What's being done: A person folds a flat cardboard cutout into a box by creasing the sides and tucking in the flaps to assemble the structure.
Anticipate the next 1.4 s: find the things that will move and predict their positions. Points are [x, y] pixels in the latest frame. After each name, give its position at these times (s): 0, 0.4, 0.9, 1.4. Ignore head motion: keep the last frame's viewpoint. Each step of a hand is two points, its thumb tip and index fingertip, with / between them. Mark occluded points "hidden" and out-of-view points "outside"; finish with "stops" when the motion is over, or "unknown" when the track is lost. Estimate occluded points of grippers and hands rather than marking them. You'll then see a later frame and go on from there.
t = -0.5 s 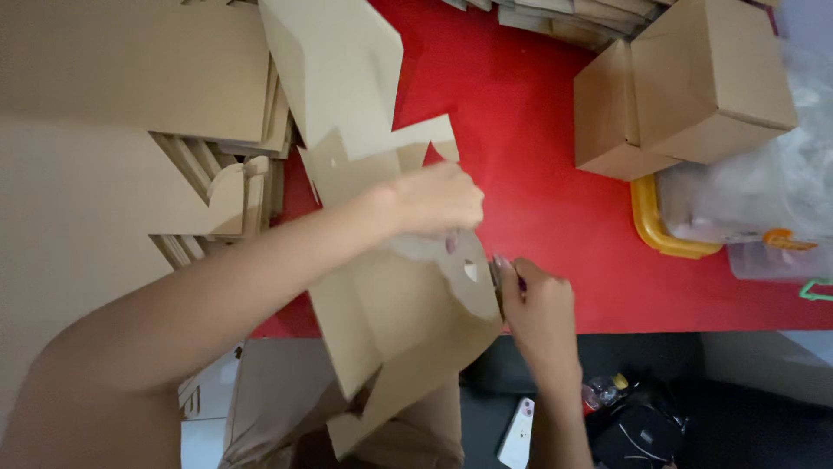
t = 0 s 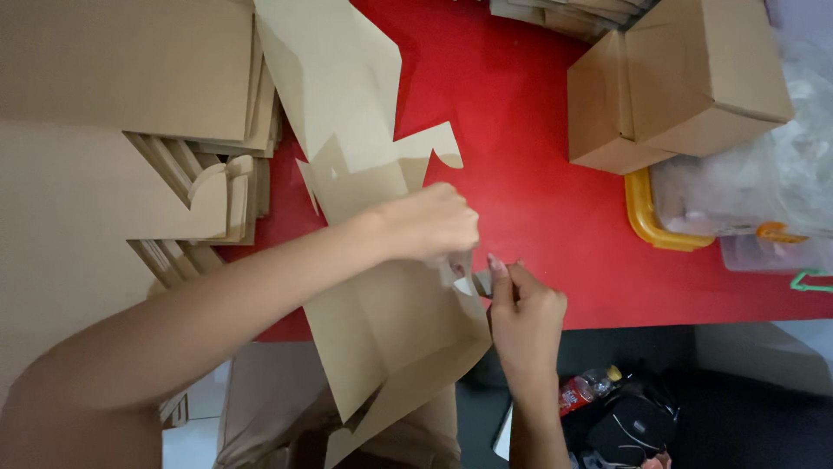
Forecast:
brown cardboard box cutout: [362, 193] [359, 205] [363, 211] [365, 223]
left hand: [454, 252]/[444, 245] [461, 265]/[448, 256] [460, 293]/[447, 270] [451, 283]/[448, 277]
right hand: [499, 261]/[495, 301] [494, 270]/[492, 309] [490, 322]/[484, 325] [496, 321]/[486, 339]

